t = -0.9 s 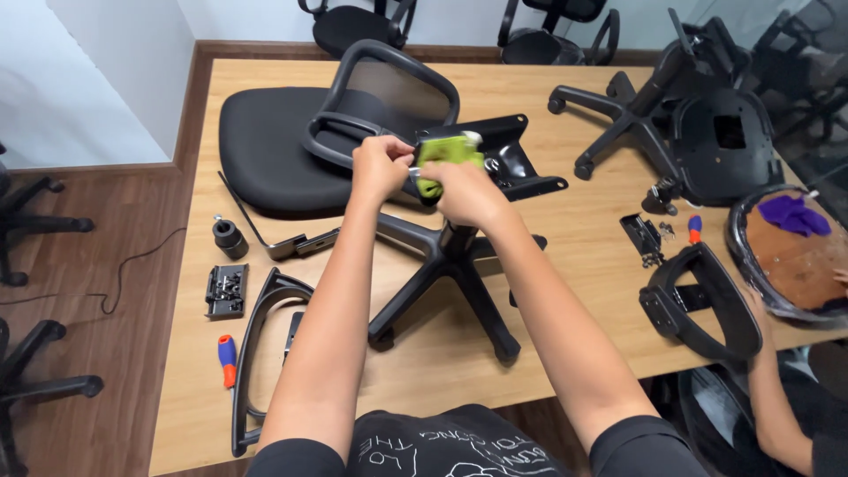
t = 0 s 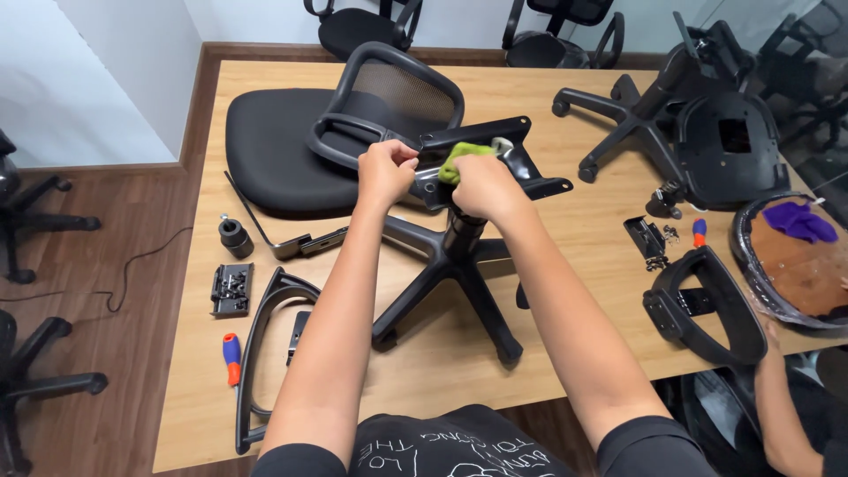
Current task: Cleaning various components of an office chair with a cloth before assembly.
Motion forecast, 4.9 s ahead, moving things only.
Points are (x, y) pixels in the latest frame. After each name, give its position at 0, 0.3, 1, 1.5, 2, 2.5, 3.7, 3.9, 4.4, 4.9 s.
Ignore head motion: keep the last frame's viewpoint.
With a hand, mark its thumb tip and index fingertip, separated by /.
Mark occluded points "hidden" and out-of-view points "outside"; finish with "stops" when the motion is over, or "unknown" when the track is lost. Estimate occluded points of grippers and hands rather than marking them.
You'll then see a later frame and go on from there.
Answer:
green cleaning cloth: (462, 160) (439, 170) (437, 170) (440, 189) (544, 122) (526, 154) (559, 176) (543, 185) (467, 188) (444, 187)
right hand: (462, 193)/(444, 179) (436, 193)/(424, 180) (438, 198)/(425, 189) (460, 202)/(451, 196) (566, 132)/(544, 114) (544, 183)/(514, 154) (562, 206)/(535, 176) (555, 211)/(529, 184) (460, 218)/(446, 207) (461, 211)/(431, 195)

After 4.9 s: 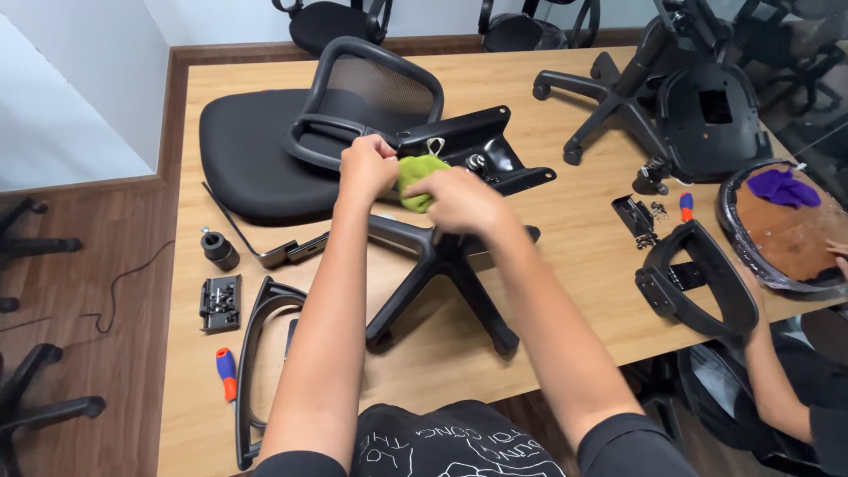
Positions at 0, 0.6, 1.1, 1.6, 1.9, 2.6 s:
green cleaning cloth: (421, 180) (424, 175) (449, 193) (554, 203) (543, 217) (521, 248)
left hand: (392, 159)/(390, 157) (391, 158)/(390, 155) (392, 157)/(390, 154) (414, 152)/(390, 140) (483, 166)/(456, 143) (481, 205)/(477, 199)
right hand: (439, 203)/(409, 189) (448, 207)/(410, 195) (499, 214)/(445, 193) (568, 212)/(555, 183) (555, 212)/(549, 191) (530, 243)/(517, 239)

